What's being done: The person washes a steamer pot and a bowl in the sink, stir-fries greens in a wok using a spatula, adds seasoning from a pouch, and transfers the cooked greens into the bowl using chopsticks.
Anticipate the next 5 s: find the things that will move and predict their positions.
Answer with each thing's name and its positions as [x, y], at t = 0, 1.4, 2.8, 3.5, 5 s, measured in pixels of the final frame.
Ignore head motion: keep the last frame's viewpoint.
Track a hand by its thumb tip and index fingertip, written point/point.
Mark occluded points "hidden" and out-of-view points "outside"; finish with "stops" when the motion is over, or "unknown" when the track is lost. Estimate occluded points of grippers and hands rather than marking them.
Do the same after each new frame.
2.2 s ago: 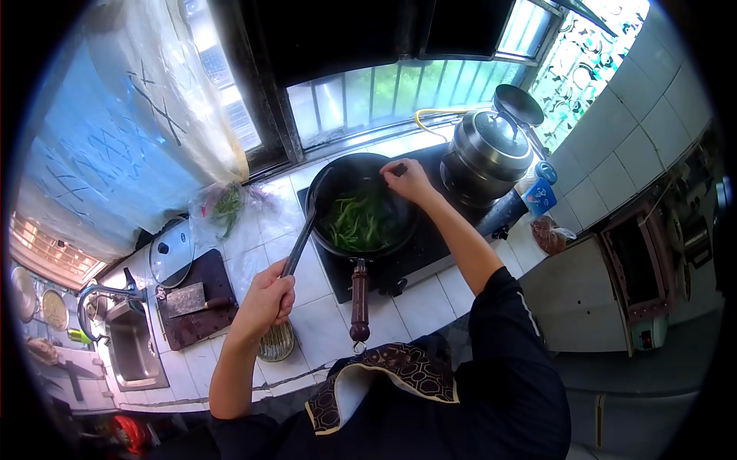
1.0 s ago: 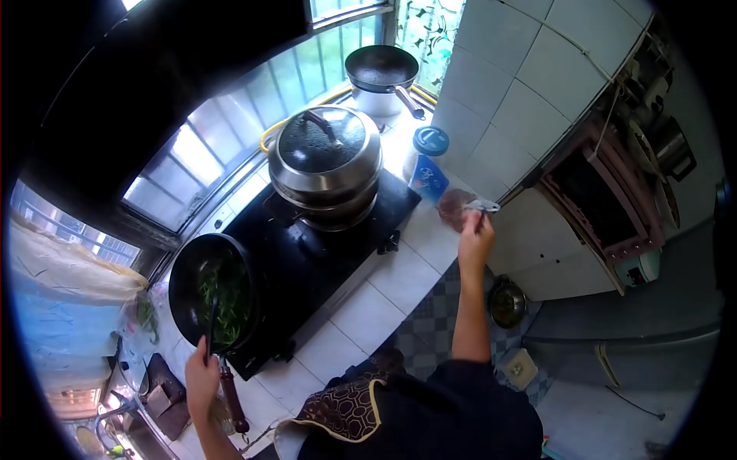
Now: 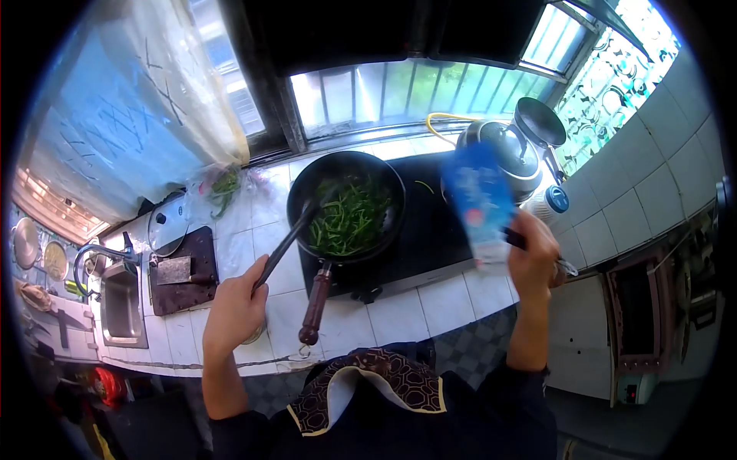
black spatula: [290, 238] [230, 251] [329, 247] [314, 227] [314, 217]
pair of dark chopsticks: [518, 240] [428, 184] [576, 291] [571, 234] [394, 187]
blue seasoning pouch: [480, 204] [369, 183] [566, 259] [569, 219] [569, 219]
left hand: [264, 288]/[267, 261] [212, 310]/[210, 281] [305, 296]/[302, 266] [299, 272]/[295, 254] [303, 236]/[308, 236]
right hand: [522, 223]/[517, 210] [392, 178]/[389, 169] [574, 280]/[574, 279] [593, 232]/[573, 219] [390, 172]/[388, 173]

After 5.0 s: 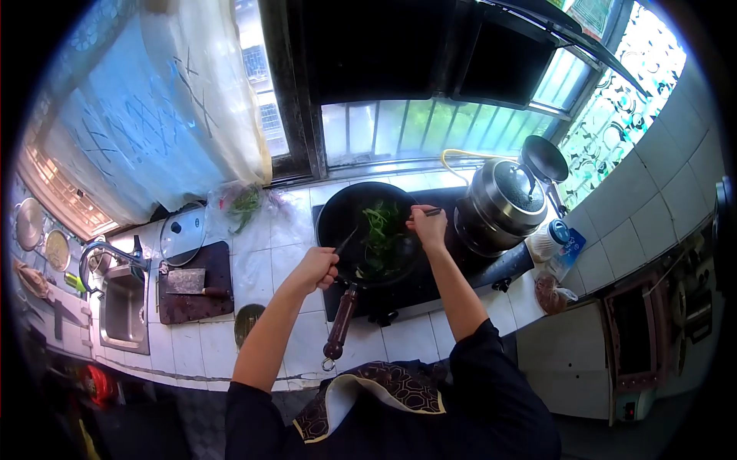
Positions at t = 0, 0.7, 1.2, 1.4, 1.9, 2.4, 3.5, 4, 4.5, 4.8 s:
black spatula: [346, 242] [340, 262] [313, 247] [307, 248] [312, 255] [357, 258] [317, 243] [317, 261] [328, 228] [315, 246]
pair of dark chopsticks: [417, 219] [411, 229] [450, 222] [421, 211] [413, 223] [430, 221] [386, 213] [424, 208] [419, 204] [447, 215]
stir-fried leafy greens: [379, 233] [377, 247] [376, 235] [373, 236] [387, 243] [399, 236] [363, 240] [386, 228] [373, 215] [377, 237]
left hand: [334, 258]/[339, 259] [313, 286]/[320, 289] [289, 288]/[296, 265] [293, 279]/[293, 265] [303, 284]/[308, 283] [337, 278]/[346, 265] [299, 295]/[307, 290] [305, 301]/[312, 298] [310, 267]/[319, 249] [296, 283]/[304, 264]
right hand: [414, 205]/[413, 205] [411, 218]/[408, 226] [448, 212]/[443, 212] [417, 199]/[417, 198] [408, 229]/[402, 227] [429, 212]/[425, 213] [381, 204]/[379, 205] [416, 206]/[416, 205] [432, 197]/[427, 194] [451, 209]/[448, 207]

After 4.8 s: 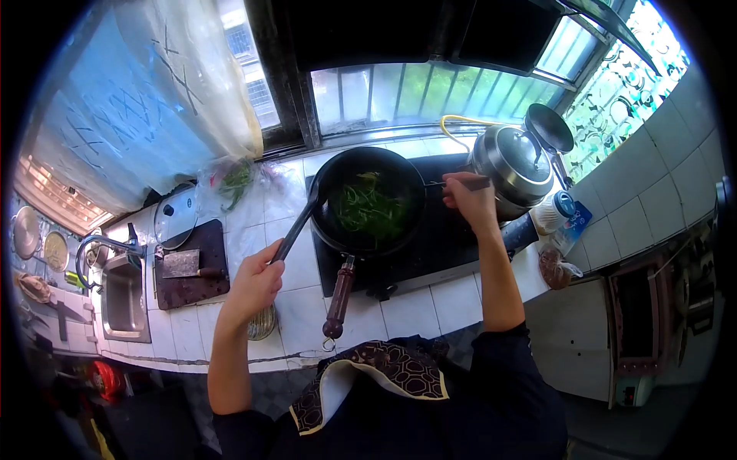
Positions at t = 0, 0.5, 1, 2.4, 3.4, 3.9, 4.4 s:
black spatula: [303, 220] [300, 217] [278, 190] [319, 225] stops
pair of dark chopsticks: [447, 183] [415, 174] [435, 145] hidden hidden hidden hidden
stir-fried leafy greens: [370, 208] [356, 191] [361, 179] [368, 214] stops
left hand: [284, 262]/[292, 240] [280, 262]/[288, 239] [250, 268]/[252, 233] [245, 323]/[240, 309] [336, 351]/[335, 340] [401, 344]/[397, 331] [410, 351]/[410, 340]
right hand: [451, 176]/[448, 175] [433, 168]/[426, 167] [466, 148]/[455, 139] [388, 299]/[402, 303] [404, 241]/[411, 234] [468, 263]/[476, 246] [474, 280]/[474, 274]

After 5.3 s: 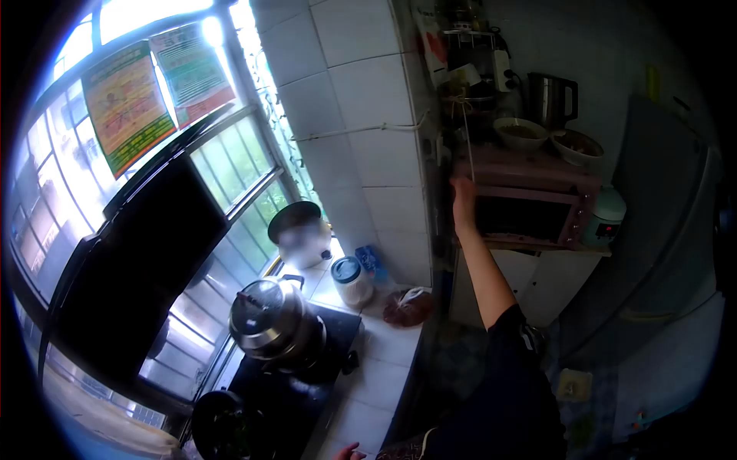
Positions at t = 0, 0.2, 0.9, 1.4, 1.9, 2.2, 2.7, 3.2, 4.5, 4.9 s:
pair of dark chopsticks: hidden hidden hidden hidden [238, 457] [223, 438] [221, 446] [218, 436] [220, 444] [209, 458]
stir-fried leafy greens: [241, 438] [241, 438] [241, 438] [241, 438] [241, 438] [241, 438] [231, 426] [233, 442] [220, 456] outside
left hand: [358, 449]/[357, 439] [386, 396]/[383, 386] [402, 387]/[398, 379] [368, 450]/[359, 444] outside outside outside outside outside outside
right hand: [457, 177]/[457, 173] [451, 139]/[448, 141] [467, 168]/[459, 164] [334, 409]/[335, 407] outside/[241, 449] [216, 437]/[221, 433] [222, 450]/[224, 449] [218, 435]/[219, 435] [219, 445]/[217, 443] [207, 456]/[204, 454]

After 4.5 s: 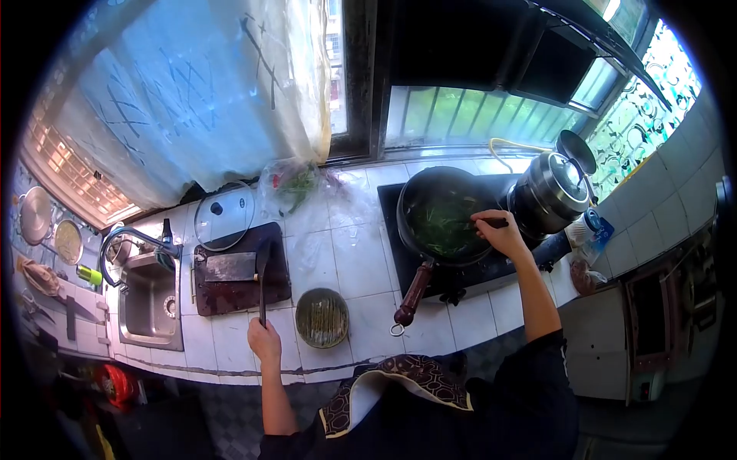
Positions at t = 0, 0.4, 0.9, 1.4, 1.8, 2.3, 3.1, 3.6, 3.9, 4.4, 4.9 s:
black spatula: [263, 282] [246, 278] stops
pair of dark chopsticks: [481, 222] [493, 228] [473, 211] [502, 206] [542, 199] [570, 146] [541, 240] [561, 234] [515, 218] [483, 193] [481, 194]
green ribbed bowl: [321, 317] [321, 317] [323, 315] [316, 305] [317, 297] [346, 245] [445, 204] [443, 211] [401, 213] [381, 218] [373, 223]
stir-fried leafy greens: [444, 224] [439, 227] [441, 230] [449, 202] [484, 187] [505, 116] [442, 203] [440, 213] [395, 215] [370, 222] [355, 238]
left hand: [266, 318]/[262, 320] [274, 311]/[261, 307] [307, 330]/[308, 320] [297, 292]/[289, 285] [301, 283]/[289, 274] [311, 240]/[311, 232] [424, 224]/[422, 200] [419, 231]/[418, 206] [382, 240]/[377, 213] [360, 247]/[357, 221] [351, 254]/[346, 231]
right hand: [479, 221]/[475, 217] [492, 224]/[489, 220] [470, 198]/[465, 199] [524, 210]/[515, 207] [566, 211]/[557, 201] [597, 162]/[587, 149] [559, 229]/[545, 223] [571, 220]/[558, 211] [512, 208]/[507, 211] [476, 190]/[474, 188] [473, 196]/[469, 196]

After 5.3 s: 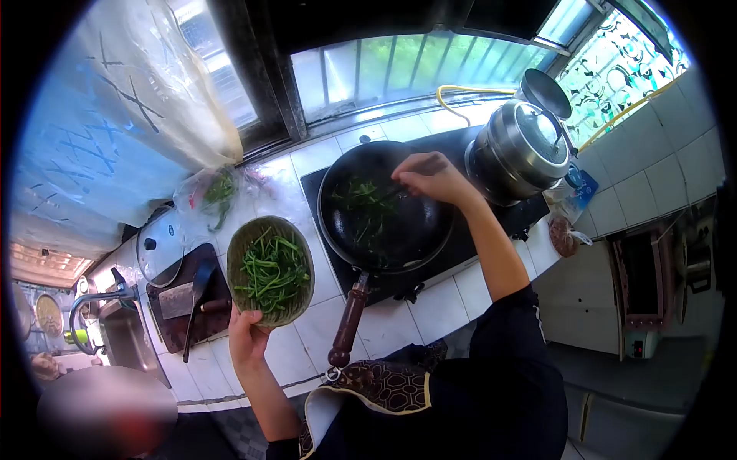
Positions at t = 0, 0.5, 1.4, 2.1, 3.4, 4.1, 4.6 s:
pair of dark chopsticks: [415, 172] [419, 153] [448, 164] [531, 198] [473, 317] [480, 184] [427, 177]
green ribbed bowl: [269, 271] [274, 281] [284, 294] [372, 234] [348, 257] [322, 237] [262, 268]
stir-fried leafy greens: [272, 273] [276, 282] [285, 296] [374, 231] [347, 254] [323, 236] [263, 268]
left hand: [256, 311]/[250, 279] [261, 322]/[254, 290] [271, 332]/[259, 297] [359, 273]/[347, 233] [323, 306]/[321, 247] [307, 282]/[300, 237] [253, 308]/[246, 276]
right hand: [400, 176]/[395, 178] [414, 146]/[409, 146] [478, 156]/[468, 156] [562, 191]/[549, 178] [482, 304]/[469, 294] [497, 144]/[470, 146] [423, 163]/[417, 167]

